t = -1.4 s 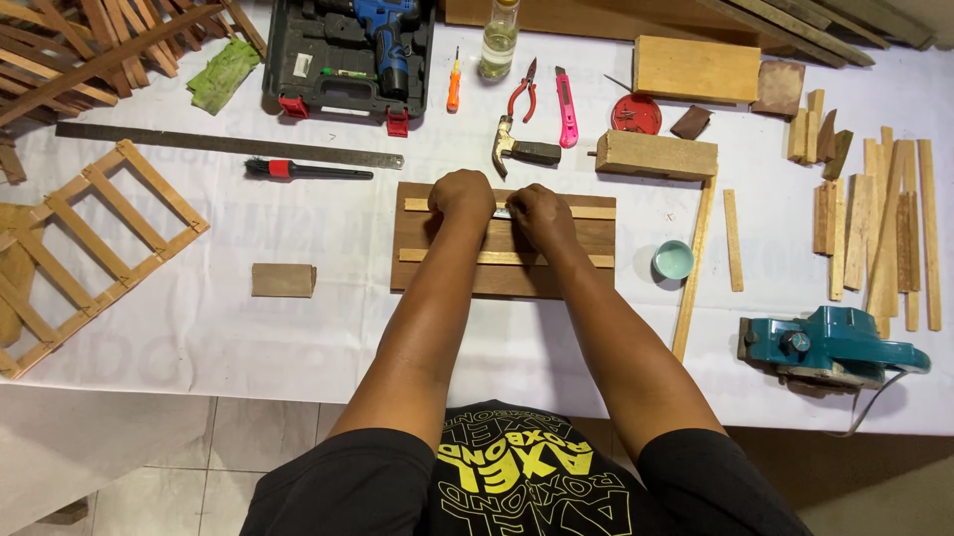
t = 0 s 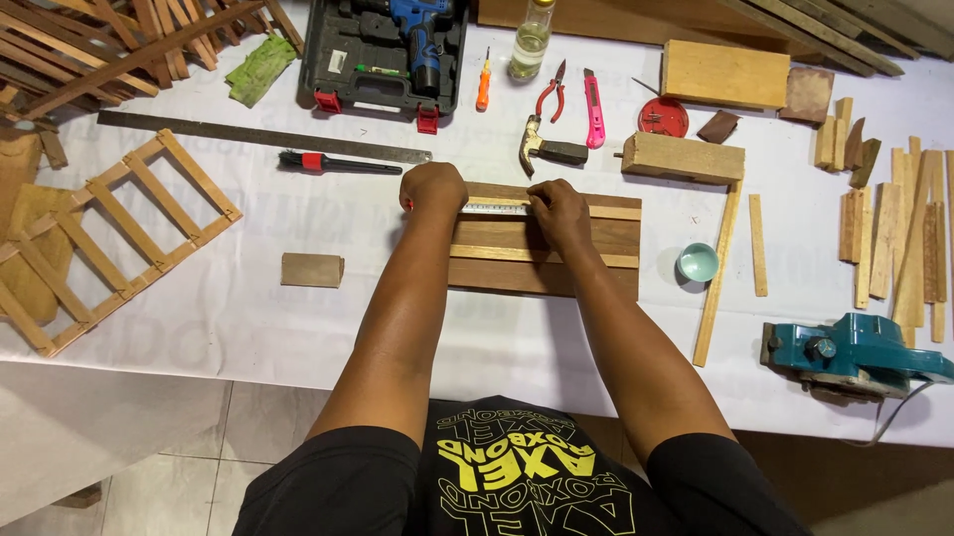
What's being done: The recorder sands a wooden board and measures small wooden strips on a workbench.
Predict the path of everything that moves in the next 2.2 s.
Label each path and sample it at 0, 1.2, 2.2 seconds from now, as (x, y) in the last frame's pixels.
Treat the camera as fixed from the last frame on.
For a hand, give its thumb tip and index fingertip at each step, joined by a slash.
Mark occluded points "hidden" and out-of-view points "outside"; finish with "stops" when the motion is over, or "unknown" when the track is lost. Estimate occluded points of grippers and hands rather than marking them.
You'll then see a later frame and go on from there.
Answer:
small red tape measure: (455, 205) (433, 202) (479, 216)
left hand: (446, 202)/(441, 197) (443, 196)/(437, 191) (477, 214)/(461, 216)
right hand: (530, 196)/(532, 191) (476, 197)/(479, 195) (513, 206)/(517, 202)

